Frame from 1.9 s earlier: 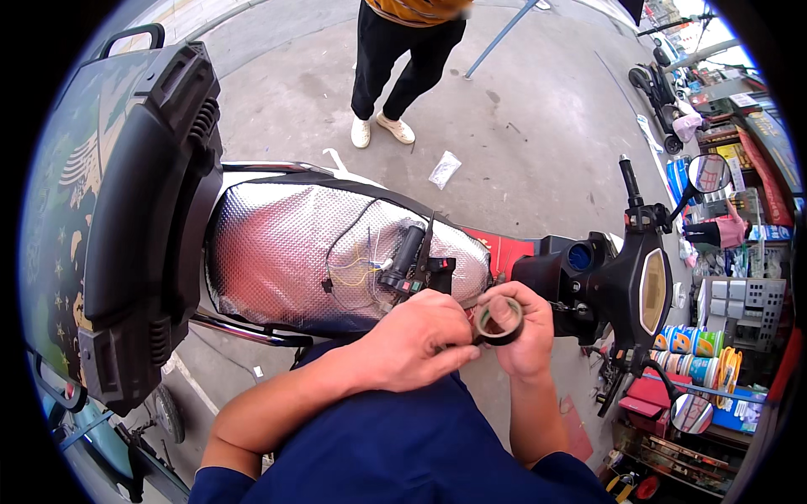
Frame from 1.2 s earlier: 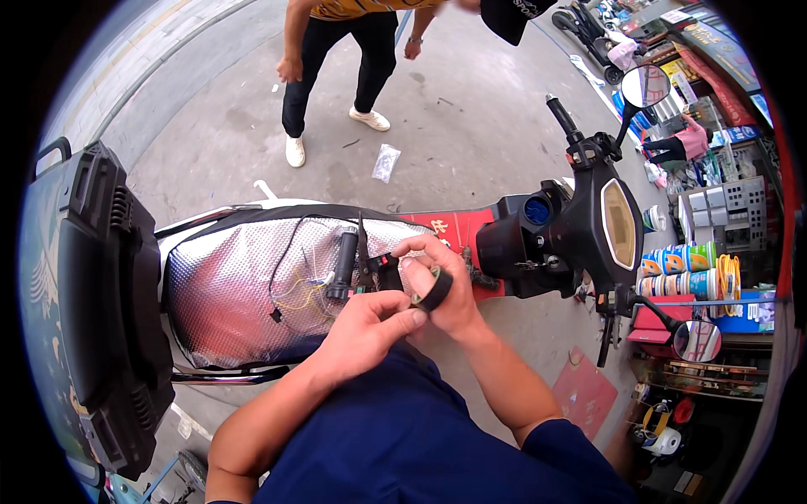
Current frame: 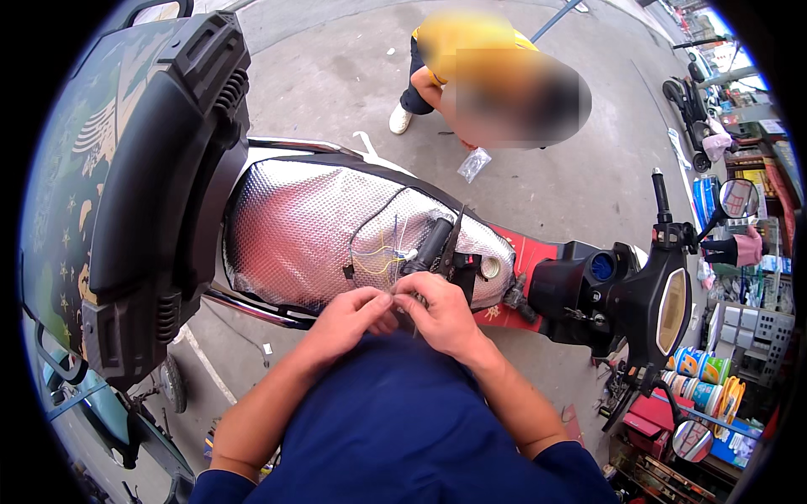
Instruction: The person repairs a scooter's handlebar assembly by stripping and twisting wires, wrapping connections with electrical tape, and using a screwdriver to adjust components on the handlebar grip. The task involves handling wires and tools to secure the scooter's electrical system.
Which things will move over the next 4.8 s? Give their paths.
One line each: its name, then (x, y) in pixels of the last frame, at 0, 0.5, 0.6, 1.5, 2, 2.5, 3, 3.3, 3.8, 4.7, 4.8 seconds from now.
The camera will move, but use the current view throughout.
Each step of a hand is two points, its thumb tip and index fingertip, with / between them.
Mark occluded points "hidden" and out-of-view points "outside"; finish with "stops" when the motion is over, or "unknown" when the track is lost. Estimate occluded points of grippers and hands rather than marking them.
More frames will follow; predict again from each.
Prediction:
wire harness with colored leads: (373, 256) (372, 259) (372, 259) (364, 262) (363, 262) (361, 264) (362, 264) (359, 266) (355, 262) stops
left hand: (381, 289)/(392, 303) (358, 271)/(350, 271) (357, 273)/(352, 270) (350, 273)/(351, 266) (354, 275)/(353, 267) (352, 277)/(357, 267) (358, 285)/(354, 269) (349, 279)/(342, 264) (342, 275)/(338, 263) stops
right hand: (400, 296)/(404, 289) (381, 269)/(381, 273) (383, 268)/(382, 270) (364, 268)/(360, 269) (365, 268)/(360, 267) (365, 268)/(360, 269) (365, 270)/(363, 269) (363, 275)/(362, 275) (357, 271)/(354, 270) (360, 273)/(363, 268) (363, 277)/(367, 273)

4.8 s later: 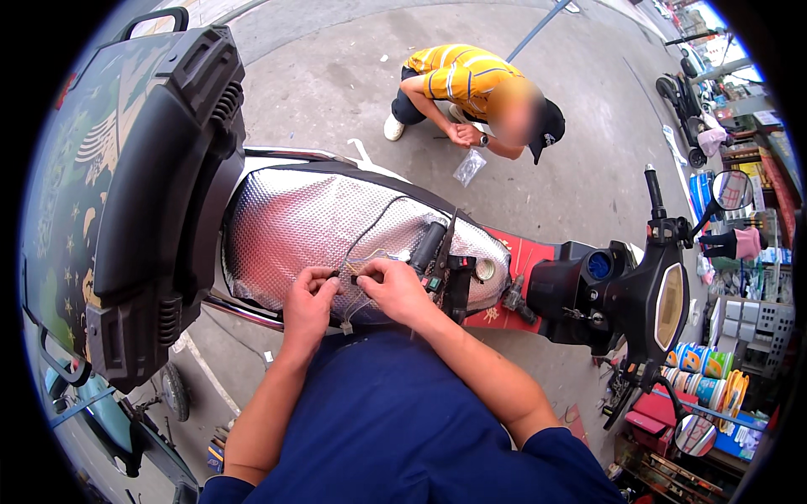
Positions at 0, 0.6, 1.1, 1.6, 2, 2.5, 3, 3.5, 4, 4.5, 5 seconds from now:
left hand: (336, 277)/(335, 273) (339, 276)/(344, 268) (347, 280)/(346, 276) (356, 287)/(356, 280) (337, 264)/(341, 274) (344, 272)/(345, 284) (344, 284)/(331, 276) (353, 279)/(352, 283) (349, 297)/(349, 282) (344, 276)/(347, 289) (338, 276)/(344, 290)
right hand: (360, 280)/(364, 277) (352, 273)/(347, 273) (361, 286)/(370, 292) (367, 259)/(355, 280) (352, 265)/(353, 282) (350, 264)/(351, 276) (350, 262)/(362, 275) (351, 266)/(351, 270) (349, 268)/(356, 281) (353, 266)/(355, 280) (345, 276)/(352, 289)

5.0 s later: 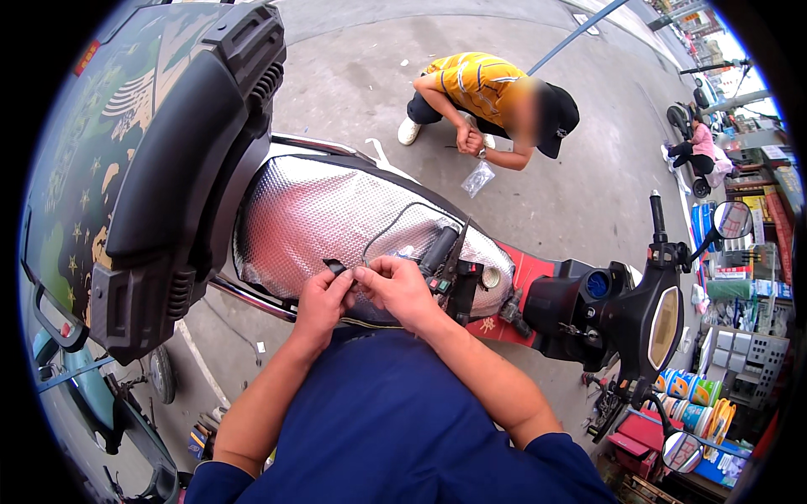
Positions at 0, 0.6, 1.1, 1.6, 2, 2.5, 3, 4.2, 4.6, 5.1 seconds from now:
left hand: (350, 270)/(354, 285) (358, 285)/(348, 277) (361, 303)/(360, 293) (349, 279)/(349, 283) (355, 276)/(357, 293) (358, 280)/(361, 293) (349, 282)/(355, 283) (353, 277)/(348, 275) (351, 278)/(352, 278) (356, 282)/(362, 291)

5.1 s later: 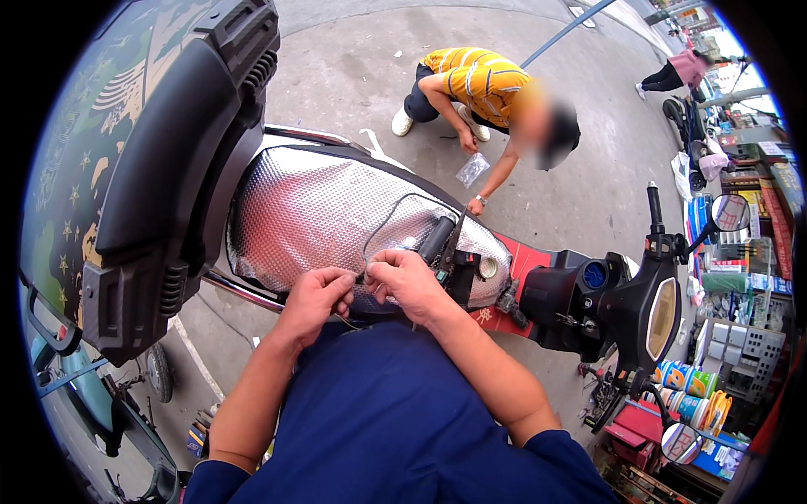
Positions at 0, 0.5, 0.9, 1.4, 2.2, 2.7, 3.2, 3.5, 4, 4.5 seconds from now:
wire harness with colored leads: (361, 270) (362, 266) (364, 266) (363, 261) (363, 251) (352, 220) (346, 232) (353, 240) (360, 242) (362, 246)
left hand: (352, 274)/(358, 282) (350, 268)/(357, 265) (354, 269)/(352, 264) (351, 268)/(359, 267) (363, 274)/(353, 276) (316, 210)/(317, 229) (312, 238)/(321, 231) (374, 305)/(384, 271) (371, 303)/(376, 291) (378, 309)/(382, 295)
right hand: (368, 264)/(365, 274) (367, 272)/(365, 280) (372, 267)/(371, 274) (371, 261)/(364, 264) (363, 257)/(362, 265) (357, 299)/(355, 284) (416, 292)/(404, 284) (432, 282)/(418, 278) (450, 283)/(445, 273) (407, 289)/(402, 287)

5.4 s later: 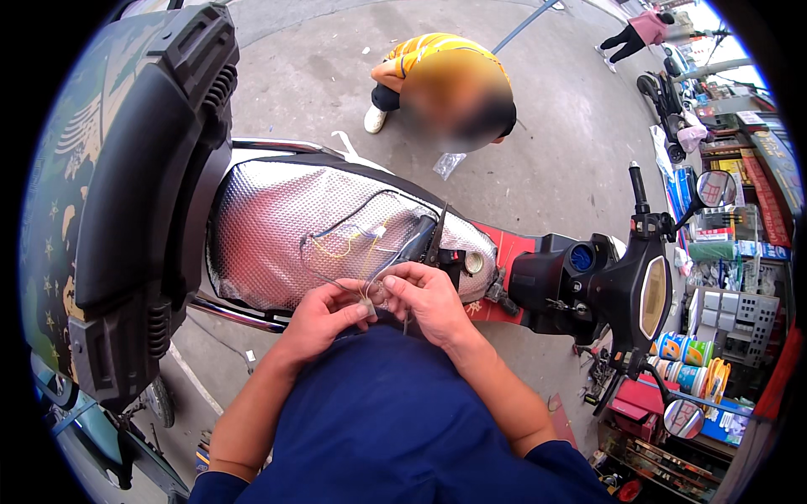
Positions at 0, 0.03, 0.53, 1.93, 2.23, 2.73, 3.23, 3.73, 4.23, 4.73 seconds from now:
wire harness with colored leads: (347, 257) (347, 258) (349, 258) (362, 255) (365, 255) (358, 259) (352, 258) (353, 257) (355, 257) (359, 253)
left hand: (367, 310)/(374, 288) (368, 310)/(374, 288) (370, 311)/(369, 294) (378, 320)/(359, 303) (379, 322)/(362, 302) (371, 310)/(370, 297) (361, 296)/(363, 291) (365, 300)/(365, 290) (366, 300)/(368, 293) (364, 305)/(366, 301)
right hand: (390, 278)/(382, 280) (389, 280)/(382, 280) (388, 286)/(383, 284) (374, 297)/(376, 297) (377, 291)/(374, 292) (379, 290)/(377, 293) (381, 292)/(379, 290) (383, 287)/(380, 287) (383, 285)/(380, 287) (372, 296)/(372, 296)

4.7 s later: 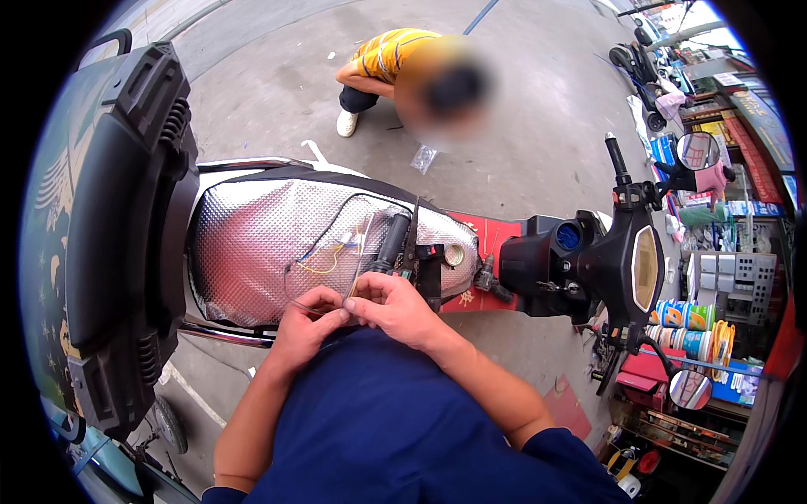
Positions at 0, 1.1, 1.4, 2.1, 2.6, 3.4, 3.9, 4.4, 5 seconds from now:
wire harness with colored leads: (328, 262) (301, 253) (300, 255) (298, 256) (302, 264) (333, 249) stops
black throttle grip with switches: (391, 246) (391, 246) (393, 248) (388, 244) (410, 236) (404, 280) (390, 300) (388, 309) (396, 348)
left hand: (344, 312)/(345, 307) (282, 275)/(283, 279) (284, 277)/(284, 280) (286, 279)/(285, 280) (284, 293)/(276, 276) (392, 330)/(372, 241) (381, 332)/(367, 254) (379, 336)/(366, 259) (353, 287)/(384, 292)
right hand: (349, 302)/(350, 302) (424, 287)/(440, 274) (409, 291)/(417, 266) (404, 277)/(402, 259) (418, 282)/(421, 261) (444, 293)/(432, 260) (433, 328)/(429, 273) (427, 339)/(427, 280) (423, 300)/(428, 262)

